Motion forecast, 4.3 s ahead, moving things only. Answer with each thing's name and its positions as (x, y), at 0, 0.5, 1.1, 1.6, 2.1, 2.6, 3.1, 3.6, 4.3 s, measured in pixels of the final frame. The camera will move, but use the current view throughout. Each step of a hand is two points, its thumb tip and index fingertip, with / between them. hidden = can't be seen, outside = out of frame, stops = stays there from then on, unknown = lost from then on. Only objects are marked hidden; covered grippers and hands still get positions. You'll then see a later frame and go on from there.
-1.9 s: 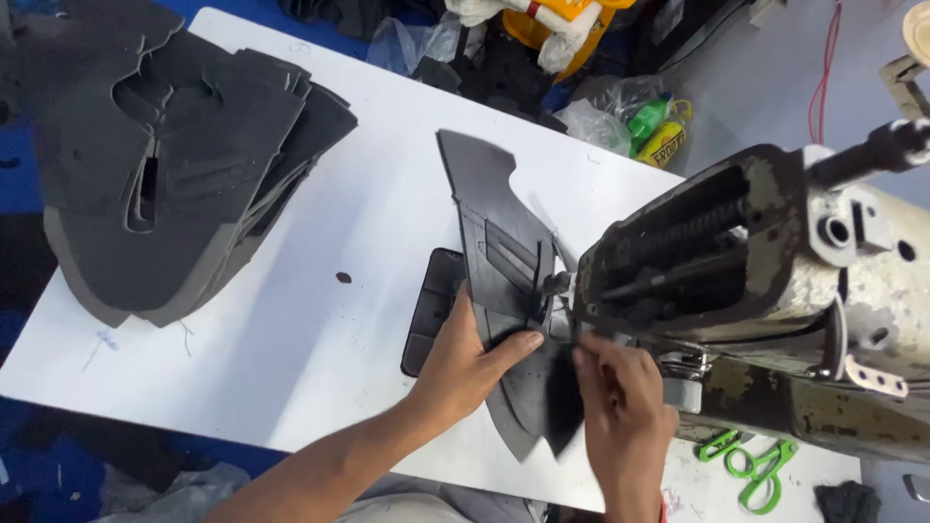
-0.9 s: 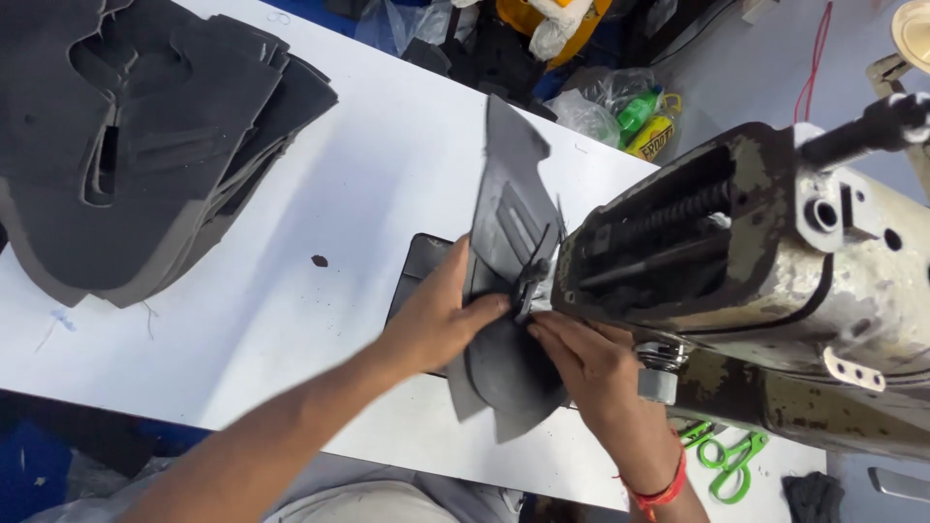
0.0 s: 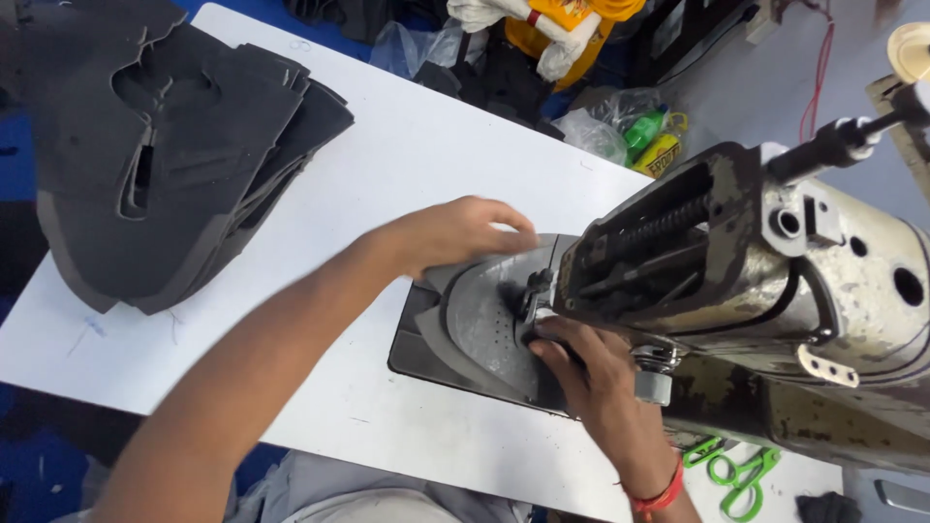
dark grey shoe upper: (506, 312) (498, 309) (498, 329) (491, 351) (483, 361) (491, 337) (490, 312) (476, 329) (497, 367)
left hand: (539, 248)/(527, 240) (503, 343)/(504, 336) (506, 299)/(504, 271) (510, 332)/(511, 261) (502, 344)/(503, 280) (506, 312)/(506, 242) (504, 270)/(506, 214) (443, 496)/(462, 486) (507, 330)/(498, 322)
right hand: (539, 345)/(558, 320) (531, 353)/(528, 324) (529, 360)/(535, 323) (523, 364)/(526, 340) (508, 380)/(525, 346) (513, 367)/(528, 337) (516, 354)/(526, 324) (578, 413)/(632, 383) (521, 387)/(553, 335)

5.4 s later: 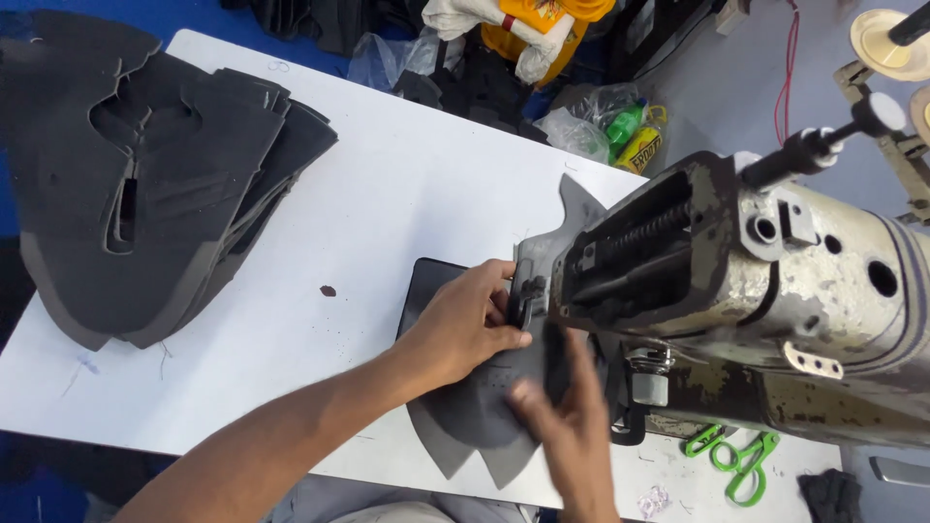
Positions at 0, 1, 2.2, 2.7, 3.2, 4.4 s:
dark grey shoe upper: (516, 356) (510, 343) (493, 363) (495, 355) (514, 344) (501, 280)
left hand: (527, 336)/(515, 268) (503, 351)/(492, 342) (505, 347)/(488, 350) (514, 342)/(479, 356) (503, 373)/(505, 328) (506, 330)/(513, 296)
right hand: (529, 368)/(556, 327) (542, 350)/(571, 310) (540, 380)/(566, 336) (546, 380)/(564, 340) (551, 434)/(572, 390) (569, 345)/(575, 334)

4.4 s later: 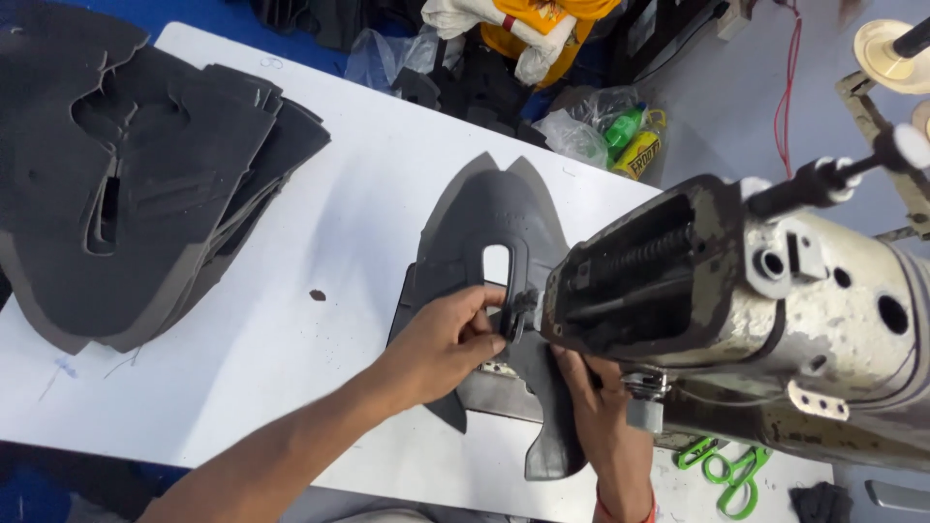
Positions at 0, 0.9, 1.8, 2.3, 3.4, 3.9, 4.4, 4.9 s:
dark grey shoe upper: (124, 200) (124, 200) (124, 200) (124, 200) (155, 197) (343, 424) (535, 474) (496, 397)
black U-shaped eyelet strip: hidden hidden hidden (627, 418) (491, 448) hidden hidden hidden
left hand: (501, 344)/(509, 308) (465, 348)/(467, 324) (390, 478)/(385, 473) outside/(492, 495) (146, 222)/(2, 172) outside/(250, 463) (457, 460)/(472, 427) (476, 362)/(480, 352)
right hand: (565, 358)/(571, 347) (621, 302)/(615, 295) (603, 327)/(623, 327) (641, 445)/(656, 435) (475, 460)/(474, 444) unknown

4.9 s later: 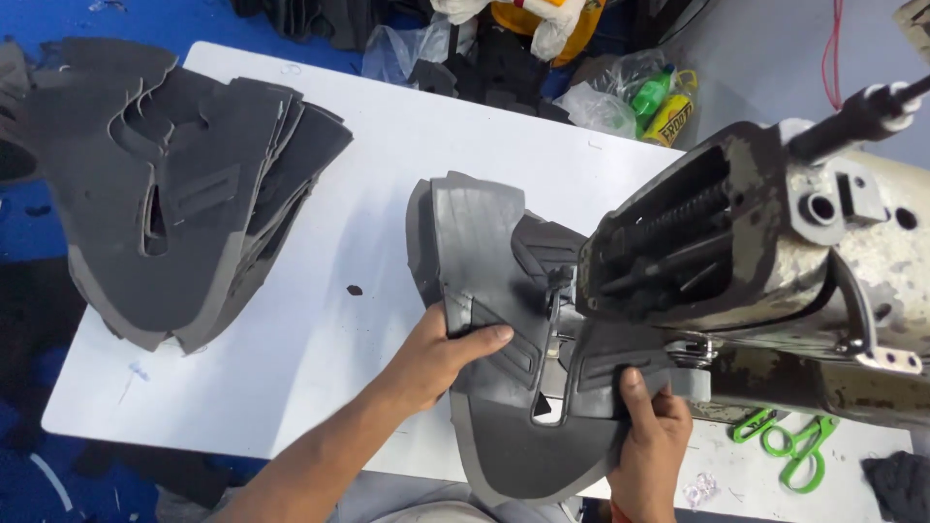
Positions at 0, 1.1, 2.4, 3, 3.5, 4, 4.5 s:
dark grey shoe upper: (530, 370) (510, 375) (523, 362) (514, 359) (516, 352) (511, 341) (527, 341)
black U-shaped eyelet strip: hidden (540, 396) (549, 385) (538, 367) (530, 359) (525, 355) (537, 351)
left hand: (507, 335)/(510, 326) (507, 414)/(515, 399) (522, 410)/(523, 389) (515, 405)/(519, 391) (516, 404)/(524, 391) (521, 382)/(528, 375) (526, 383)/(530, 366)
right hand: (635, 373)/(630, 361) (544, 442)/(542, 380) (575, 426)/(594, 409) (539, 376)/(541, 346) (533, 372)/(537, 340) (533, 339)/(544, 332) (600, 312)/(603, 297)

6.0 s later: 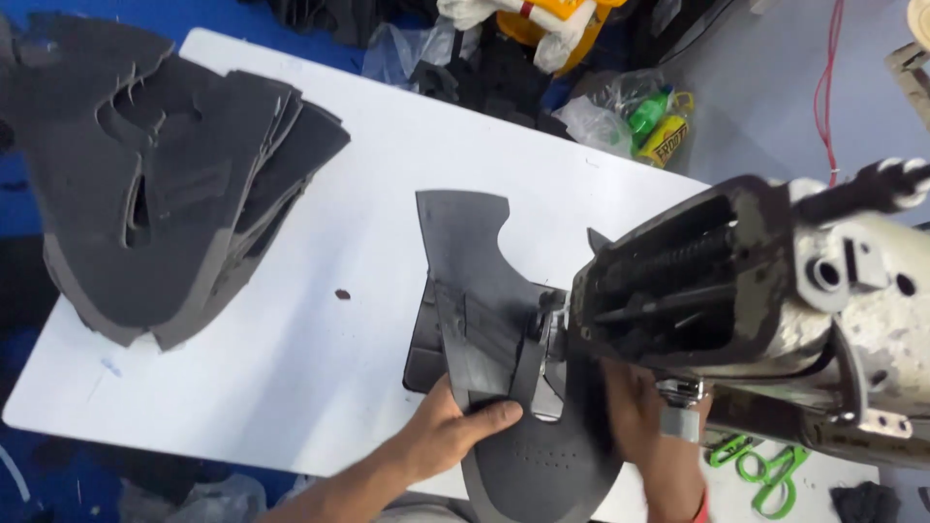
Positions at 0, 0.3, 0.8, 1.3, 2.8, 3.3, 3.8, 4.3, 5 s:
dark grey shoe upper: (516, 370) (510, 377) (520, 348) (530, 335) (521, 342) (519, 343) (521, 339) (528, 355) (514, 387)
black U-shaped eyelet strip: (530, 378) (526, 385) (534, 343) (542, 330) (547, 334) (542, 343) (547, 336) (550, 340) (539, 367)
left hand: (517, 408)/(524, 385) (515, 413)/(522, 390) (529, 374)/(536, 356) (532, 360)/(505, 306) (495, 385)/(494, 330) (527, 375)/(523, 357) (530, 365)/(526, 352) (542, 323)/(530, 292) (544, 366)/(538, 297)
right hand: (610, 349)/(614, 327) (574, 395)/(539, 358) (575, 390)/(539, 351) (557, 384)/(565, 357) (568, 379)/(561, 345) (562, 388)/(557, 358) (568, 386)/(565, 356) (565, 388)/(564, 358) (560, 390)/(558, 359)

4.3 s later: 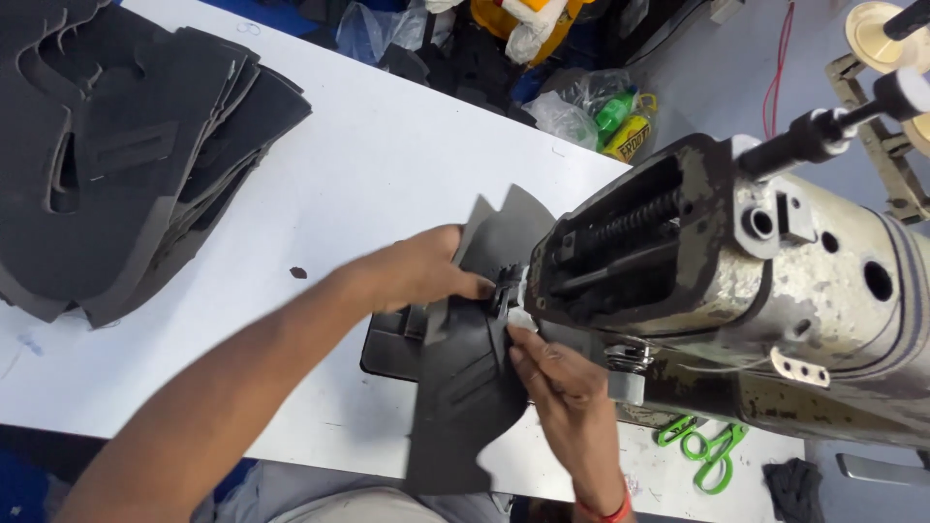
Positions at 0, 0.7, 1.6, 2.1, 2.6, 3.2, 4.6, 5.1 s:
dark grey shoe upper: (480, 327) (465, 358) (464, 344) (472, 313) (453, 298) (452, 345) (485, 362) (486, 348)
black U-shaped eyelet strip: (501, 312) (489, 338) (487, 322) (501, 285) (438, 283) (467, 302) (483, 323) (483, 315)
left hand: (494, 295)/(484, 267) (493, 335)/(490, 270) (481, 322)/(486, 248) (489, 284)/(491, 214) (424, 375)/(427, 346) (479, 314)/(480, 283) (498, 327)/(495, 279) (476, 340)/(433, 327)
right hand: (514, 358)/(514, 329) (509, 360)/(509, 331) (491, 363)/(506, 329) (496, 356)/(509, 324) (565, 396)/(587, 362) (587, 374)/(596, 364) (540, 322)/(540, 309) (484, 394)/(528, 333)

